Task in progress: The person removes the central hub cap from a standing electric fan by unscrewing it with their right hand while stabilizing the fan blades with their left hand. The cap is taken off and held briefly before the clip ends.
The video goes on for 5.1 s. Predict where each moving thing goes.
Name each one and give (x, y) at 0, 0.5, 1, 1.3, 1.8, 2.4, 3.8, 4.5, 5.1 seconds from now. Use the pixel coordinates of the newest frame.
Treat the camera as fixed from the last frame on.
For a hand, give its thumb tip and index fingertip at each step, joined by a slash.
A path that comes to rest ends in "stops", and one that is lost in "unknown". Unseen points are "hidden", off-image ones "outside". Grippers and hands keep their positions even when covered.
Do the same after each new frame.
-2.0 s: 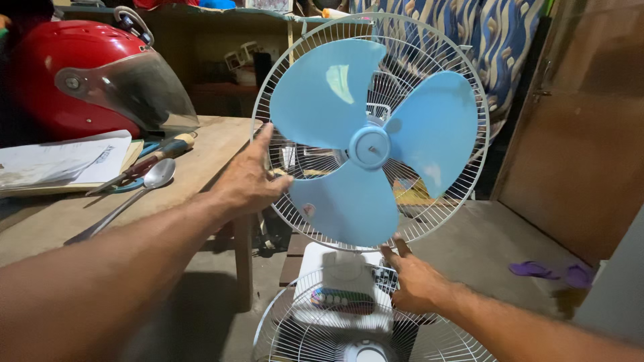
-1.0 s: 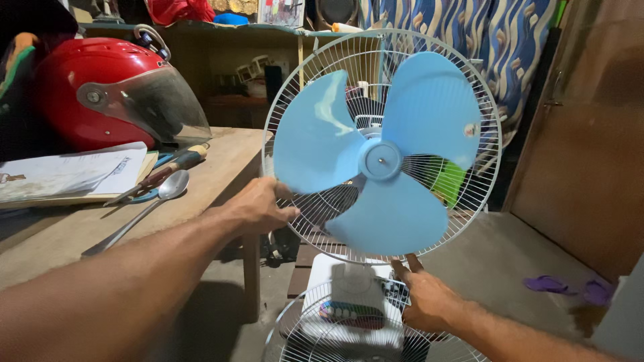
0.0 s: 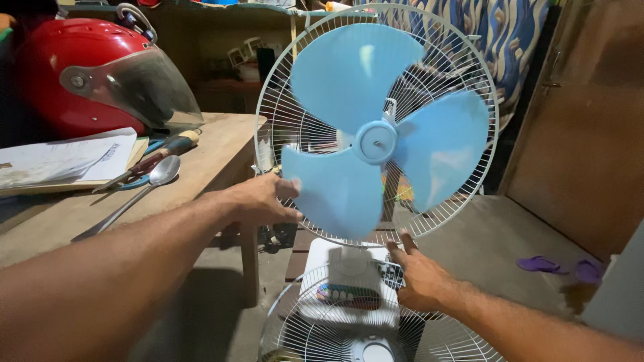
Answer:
left hand: (299, 218)/(299, 198) (292, 179)/(287, 173) (293, 179)/(277, 174) (294, 191)/(287, 187) (286, 175)/(269, 126) (296, 183)/(290, 177) (290, 188)/(276, 140) (291, 188)/(281, 183) (296, 196)/(289, 187)
right hand: (414, 295)/(388, 239) (410, 295)/(386, 234) (415, 297)/(388, 238) (416, 293)/(393, 242) (410, 295)/(391, 232) (416, 293)/(391, 236) (385, 294)/(395, 236) (417, 295)/(395, 243) (408, 299)/(391, 238)

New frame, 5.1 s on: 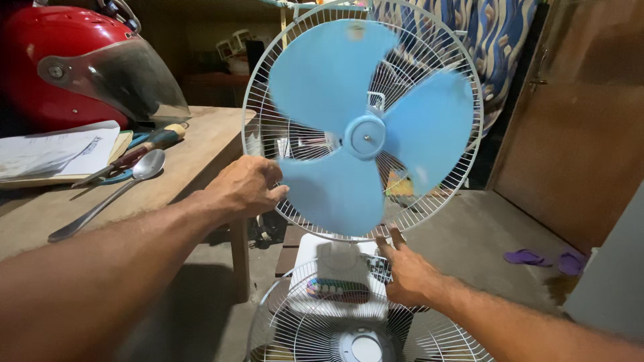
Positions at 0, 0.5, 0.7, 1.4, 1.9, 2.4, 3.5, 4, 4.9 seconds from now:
left hand: (286, 190)/(280, 181) (284, 185)/(272, 177) (285, 180)/(279, 139) (288, 199)/(286, 167) (291, 214)/(284, 191) (289, 182)/(290, 138) (291, 194)/(285, 191) (290, 197)/(284, 189) (295, 182)/(279, 139)
right hand: (398, 293)/(382, 233) (392, 291)/(378, 226) (399, 289)/(379, 227) (396, 293)/(381, 234) (389, 290)/(381, 227) (384, 289)/(383, 236) (396, 287)/(380, 233) stops

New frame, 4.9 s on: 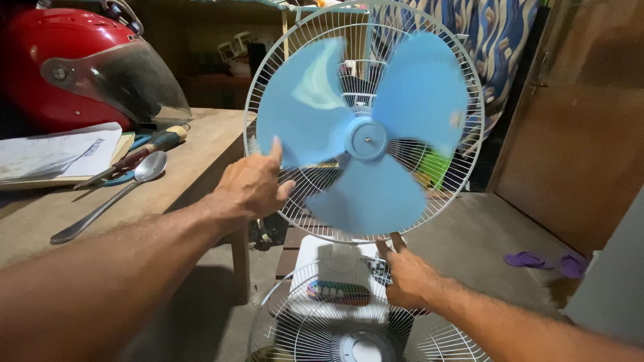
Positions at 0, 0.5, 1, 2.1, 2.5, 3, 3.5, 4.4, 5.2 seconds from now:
left hand: (293, 183)/(277, 141) (294, 197)/(287, 193) (293, 192)/(281, 199) (291, 181)/(283, 163) (290, 190)/(283, 184) (305, 183)/(299, 147) (298, 206)/(286, 207) (299, 204)/(294, 199) (286, 217)/(289, 175)
right hand: (398, 290)/(381, 232) (396, 290)/(378, 230) (403, 286)/(395, 245) (410, 291)/(390, 235) (407, 288)/(398, 247) (403, 287)/(400, 261) (406, 289)/(387, 235) stops

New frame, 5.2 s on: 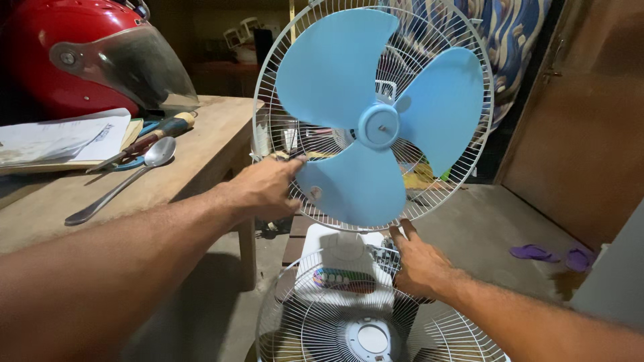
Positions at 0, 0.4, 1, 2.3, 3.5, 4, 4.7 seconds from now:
left hand: (292, 202)/(297, 160) (312, 202)/(309, 185) (299, 208)/(293, 187) (301, 204)/(306, 183) (314, 202)/(316, 181) (303, 180)/(297, 149) (303, 170)/(297, 114)

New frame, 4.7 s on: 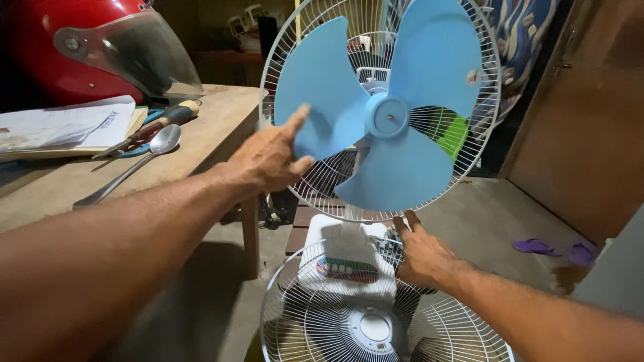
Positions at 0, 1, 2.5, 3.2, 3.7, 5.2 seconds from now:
left hand: (307, 160)/(300, 103) (306, 177)/(299, 120) (314, 175)/(309, 164) (319, 153)/(310, 83) (314, 190)/(310, 181) (309, 176)/(306, 143)

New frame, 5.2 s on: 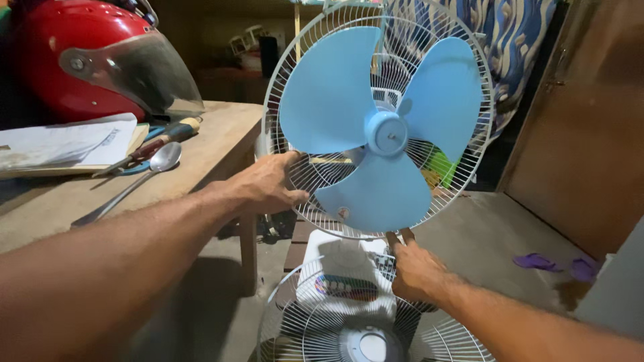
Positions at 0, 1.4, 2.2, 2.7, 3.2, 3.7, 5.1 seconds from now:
left hand: (306, 194)/(303, 161) (322, 199)/(310, 203) (309, 177)/(297, 118) (315, 197)/(316, 187) (317, 183)/(323, 125) (322, 211)/(320, 199) (317, 186)/(323, 160)

